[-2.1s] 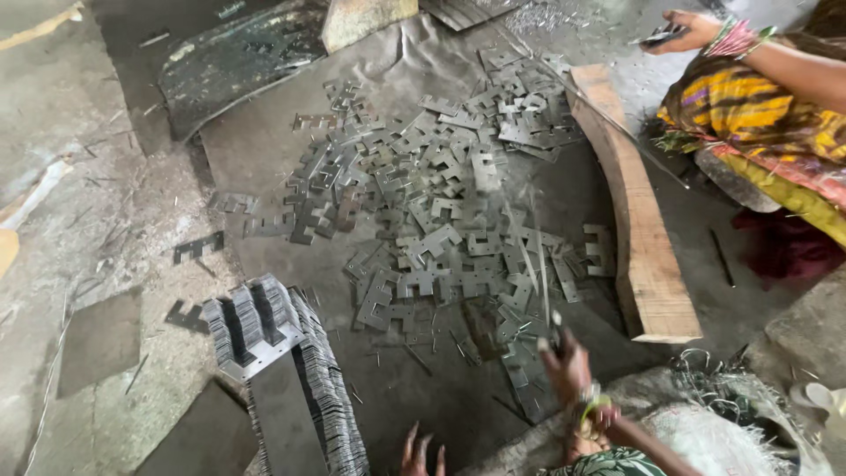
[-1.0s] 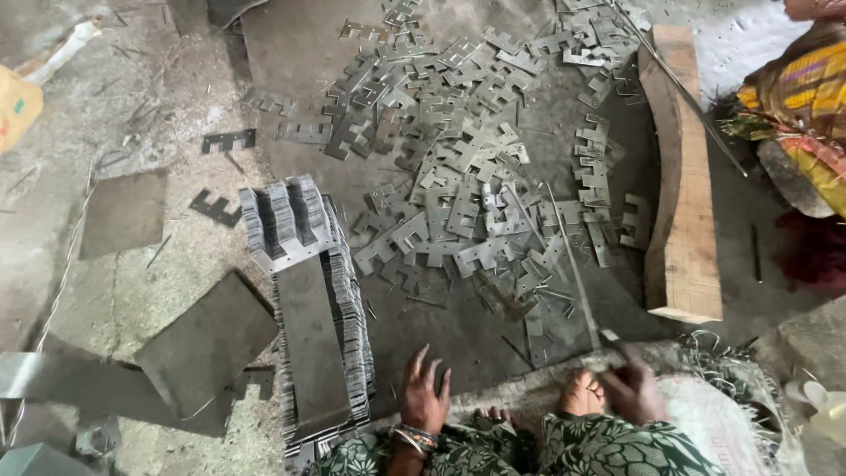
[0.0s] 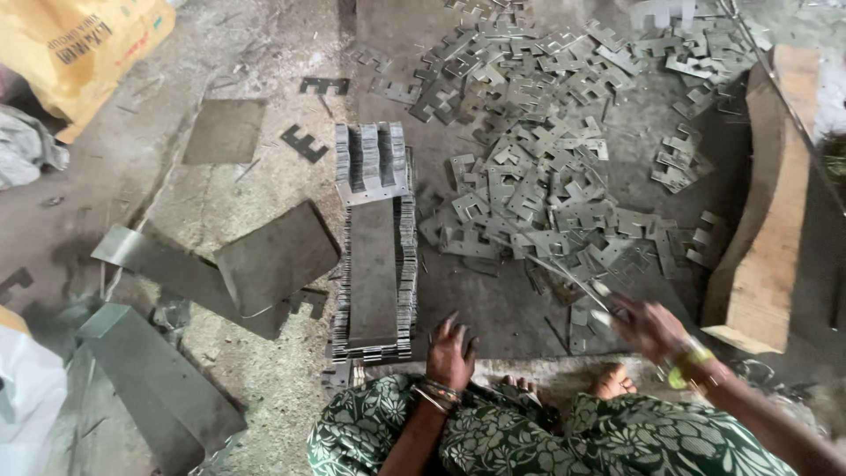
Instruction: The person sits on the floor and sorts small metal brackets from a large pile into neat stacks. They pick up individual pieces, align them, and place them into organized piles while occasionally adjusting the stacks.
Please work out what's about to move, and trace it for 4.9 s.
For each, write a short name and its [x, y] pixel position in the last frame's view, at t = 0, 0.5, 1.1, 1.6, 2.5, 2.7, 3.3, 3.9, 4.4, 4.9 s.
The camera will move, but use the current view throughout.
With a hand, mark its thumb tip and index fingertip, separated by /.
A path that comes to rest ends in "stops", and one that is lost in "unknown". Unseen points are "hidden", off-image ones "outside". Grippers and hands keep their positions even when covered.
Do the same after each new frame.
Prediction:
long bent wire loop tool: [571, 278] [738, 348] [736, 315] [671, 209] [558, 167] [567, 212] [628, 265] [704, 186] [701, 205] [701, 205]
left hand: [475, 342]/[465, 329] [490, 335]/[478, 321] [488, 334]/[477, 319] [473, 337]/[464, 323] [477, 333]/[466, 320] [470, 332]/[459, 319] [473, 332]/[462, 319] [480, 325]/[479, 311] [491, 341]/[490, 338] [483, 341]/[501, 333]
right hand: [607, 318]/[603, 292] [754, 453]/[772, 428] [733, 385]/[754, 364] [659, 246]/[672, 233] [579, 228]/[593, 207] [588, 272]/[598, 241] [665, 307]/[658, 275] [639, 256]/[653, 242] [617, 292]/[590, 263] [590, 309]/[584, 291]

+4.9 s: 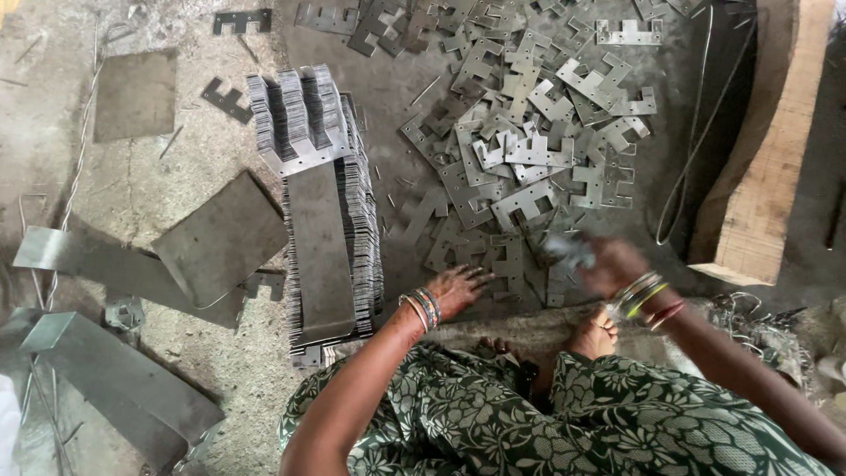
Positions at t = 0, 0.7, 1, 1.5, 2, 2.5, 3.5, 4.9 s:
bunch of E-shaped metal plates: [500, 264] [478, 260] [485, 263] [480, 247] [461, 266] [476, 245] [462, 237] [457, 234]
left hand: [466, 299]/[485, 289] [480, 274]/[483, 258] [488, 279]/[493, 266] [484, 261]/[478, 254] [469, 249]/[455, 241] [450, 222]/[453, 221] [449, 224]/[451, 225] [433, 210]/[450, 213]
right hand: [575, 258]/[569, 238] [579, 273]/[563, 262] [583, 280]/[560, 276] [574, 239]/[570, 220] [538, 154]/[527, 118] [543, 177]/[535, 146] [544, 183]/[529, 153] [491, 149]/[484, 122]

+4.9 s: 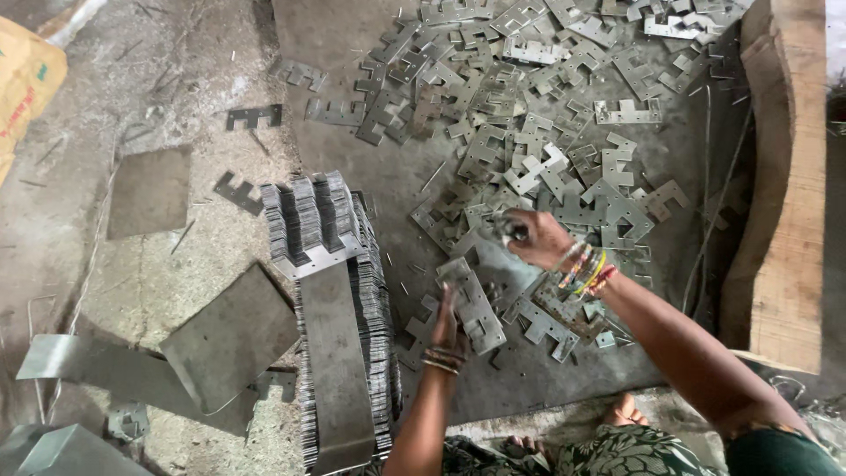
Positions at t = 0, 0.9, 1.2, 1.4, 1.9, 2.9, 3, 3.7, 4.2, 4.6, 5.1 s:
bunch of E-shaped metal plates: [471, 307] [464, 300] [464, 316] [456, 308] [456, 313] [471, 329] [473, 332] [467, 341] [453, 348] [457, 331] [459, 336]
left hand: [445, 286]/[462, 284] [430, 277]/[458, 274] [438, 285]/[469, 287] [421, 281]/[426, 270] [416, 288]/[459, 281] [445, 308]/[453, 303] [448, 312]/[455, 307] [433, 323]/[448, 318] [418, 327]/[439, 317] [414, 322]/[447, 309] [419, 327]/[433, 317]
right hand: [502, 230]/[493, 203] [507, 251]/[480, 223] [528, 244]/[505, 235] [504, 259]/[478, 249] [498, 240]/[498, 231] [561, 311]/[570, 280] [558, 311]/[570, 290] [525, 318]/[537, 303] [500, 252]/[491, 237] [479, 282]/[469, 243] [491, 294]/[476, 263]

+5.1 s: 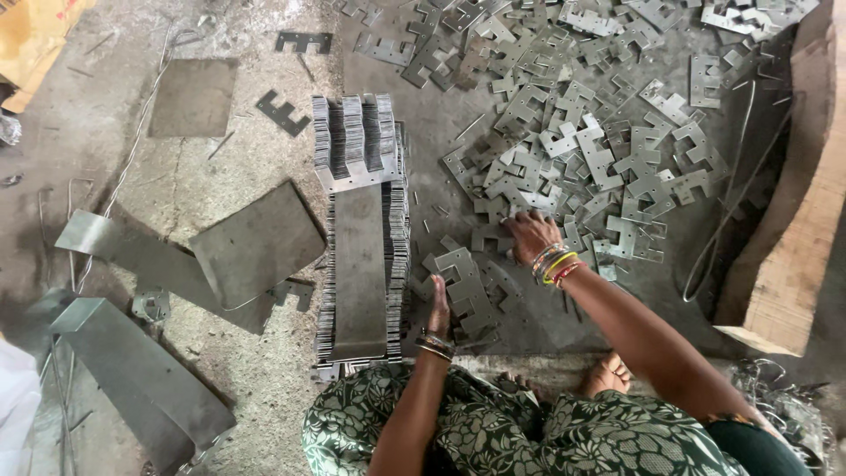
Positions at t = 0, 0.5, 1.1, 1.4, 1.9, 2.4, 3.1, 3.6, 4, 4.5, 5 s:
bunch of E-shaped metal plates: [465, 291] [482, 302] [489, 312] [487, 308] [483, 310] [482, 321] stops
left hand: [430, 275]/[442, 272] [441, 275]/[461, 277] [461, 271]/[468, 262] [460, 277]/[467, 255] [444, 278]/[455, 270] [445, 291]/[477, 292] [442, 299]/[462, 302] [439, 303]/[474, 299] [438, 295]/[468, 297] [435, 292]/[471, 294] [455, 290]/[487, 299]
right hand: [507, 251]/[497, 220] [535, 258]/[525, 226] [556, 251]/[545, 236] [547, 287]/[536, 254] [536, 258]/[524, 239] [543, 242]/[532, 220] [506, 248]/[497, 231] [518, 233]/[522, 206] [521, 268]/[512, 239] [522, 281]/[517, 254] [542, 281]/[528, 270]

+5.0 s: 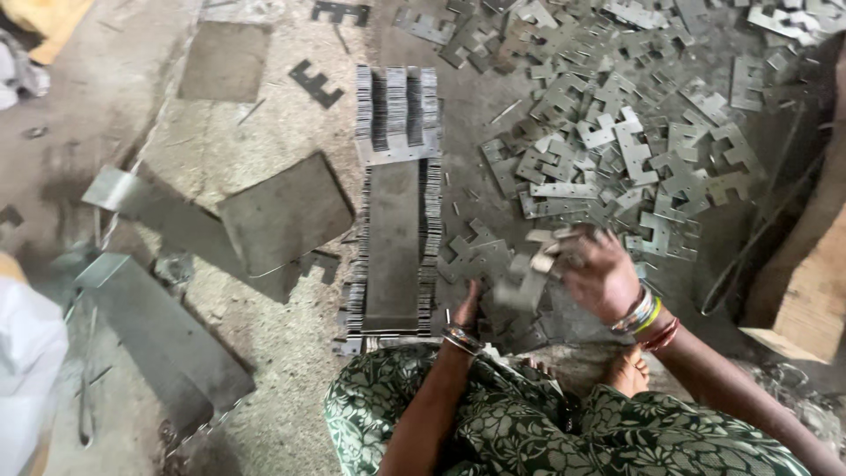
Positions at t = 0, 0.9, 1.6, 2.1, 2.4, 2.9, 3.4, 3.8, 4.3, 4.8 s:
bunch of E-shaped metal plates: [505, 311] [427, 163] [402, 168] hidden hidden hidden hidden hidden hidden hidden
small bunch of dark E-shaped metal plates: hidden hidden hidden hidden [513, 282] [513, 282] [513, 282] [510, 274] [495, 289] [494, 291]
left hand: [474, 277]/[504, 288] [410, 188]/[407, 129] [401, 186]/[356, 127] [445, 181]/[392, 130] [500, 261]/[491, 243] [470, 230]/[469, 215] [485, 260]/[468, 220] [491, 256]/[475, 236] [487, 269]/[470, 249] [455, 259]/[473, 262]
right hand: [568, 273]/[556, 260] [437, 181]/[440, 141] [401, 189]/[418, 140] [493, 215]/[516, 178] [534, 281]/[523, 257] [559, 276]/[544, 268] [574, 277]/[565, 273] [571, 276]/[555, 271] [533, 308]/[543, 272] [539, 280]/[544, 250]

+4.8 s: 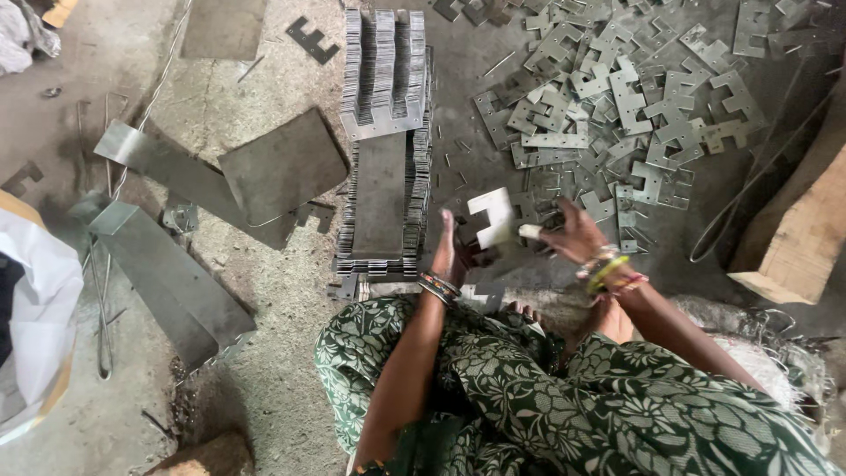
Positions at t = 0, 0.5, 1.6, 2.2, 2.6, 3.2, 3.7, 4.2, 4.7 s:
small bunch of dark E-shaped metal plates: [486, 245] [477, 249] [500, 230] [498, 255] [500, 262] [515, 253] [516, 258] [510, 264] [500, 256]
left hand: [451, 216]/[469, 222] [465, 221]/[458, 218] [479, 211]/[488, 211] [489, 239]/[487, 240] [482, 247]/[488, 249] [483, 232]/[507, 240] [479, 242]/[493, 245] [492, 247]/[499, 244] [483, 243]/[486, 239]
right hand: [532, 234]/[538, 206] [535, 228]/[533, 200] [601, 190]/[602, 175] [598, 231]/[576, 196] [595, 223]/[584, 209] [647, 172]/[667, 175] [616, 203]/[621, 183] [582, 221]/[559, 210] [628, 211]/[615, 201]

